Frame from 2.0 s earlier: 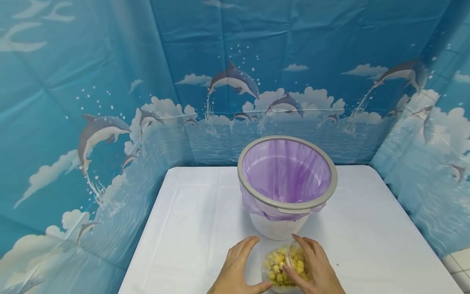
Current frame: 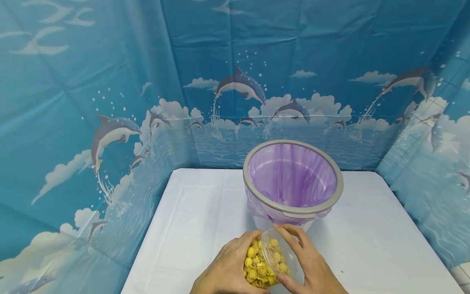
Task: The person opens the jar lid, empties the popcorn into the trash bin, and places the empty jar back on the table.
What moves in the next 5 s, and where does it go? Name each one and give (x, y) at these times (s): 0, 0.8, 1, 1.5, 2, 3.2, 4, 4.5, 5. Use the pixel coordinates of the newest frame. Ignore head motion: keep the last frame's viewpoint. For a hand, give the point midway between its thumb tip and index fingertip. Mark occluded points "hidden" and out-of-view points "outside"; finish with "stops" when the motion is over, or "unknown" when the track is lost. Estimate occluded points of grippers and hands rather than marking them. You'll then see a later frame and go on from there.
clear plastic jar: (263, 261) (261, 261) (262, 261) (261, 262) (259, 263) (259, 263) (254, 257) (250, 255) (248, 254)
clear round jar lid: (280, 255) (279, 254) (279, 255) (279, 256) (278, 259) (277, 259) (316, 264) (326, 268) (327, 272)
yellow popcorn: (262, 264) (260, 263) (261, 263) (261, 264) (259, 265) (258, 265) (251, 259) (247, 256) (245, 255)
left hand: (274, 260) (272, 260) (272, 260) (274, 260) (271, 261) (269, 262) (262, 258) (258, 256) (255, 255)
right hand: (279, 247) (276, 241) (272, 241) (280, 240) (276, 249) (272, 251) (312, 262) (323, 266) (323, 269)

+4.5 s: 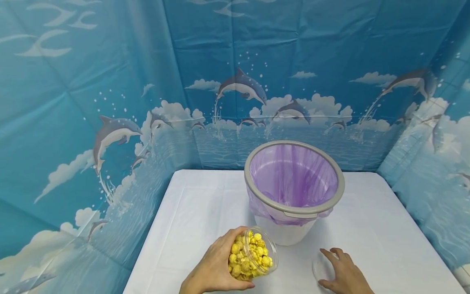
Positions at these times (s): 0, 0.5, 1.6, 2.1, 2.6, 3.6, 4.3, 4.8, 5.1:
clear plastic jar: (252, 255) (250, 254) (240, 252) (228, 235) (224, 183) (244, 165) (248, 162) (250, 162) (252, 161)
yellow popcorn: (249, 256) (247, 255) (237, 254) (226, 237) (222, 185) (245, 167) (249, 166) stops
left hand: (259, 256) (257, 255) (248, 252) (236, 234) (230, 187) (250, 165) (253, 159) stops
right hand: (325, 266) (324, 269) (342, 157) (337, 168) stops

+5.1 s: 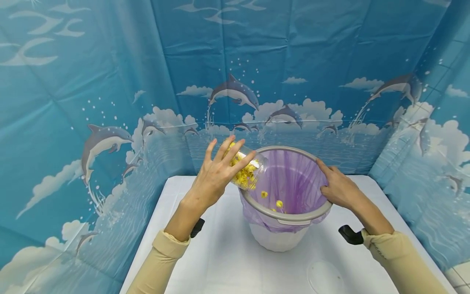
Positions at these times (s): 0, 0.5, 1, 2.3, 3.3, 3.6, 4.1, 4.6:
clear plastic jar: (245, 167) (246, 166) hidden (251, 162) (253, 162) (255, 162) (254, 164) (252, 165)
yellow popcorn: (245, 174) (243, 172) hidden (279, 210) stops

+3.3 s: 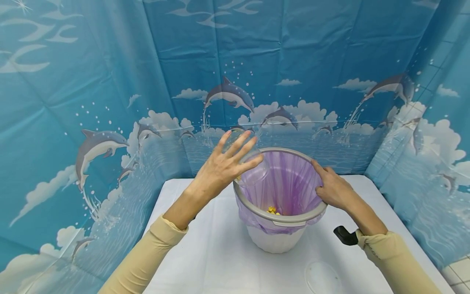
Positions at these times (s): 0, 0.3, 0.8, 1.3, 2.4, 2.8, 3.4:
clear plastic jar: (248, 163) (249, 164) (249, 166) (247, 167) (251, 167) (230, 166) (214, 198)
left hand: (257, 165) (256, 165) (252, 163) (250, 166) (252, 164) (235, 169) (217, 203)

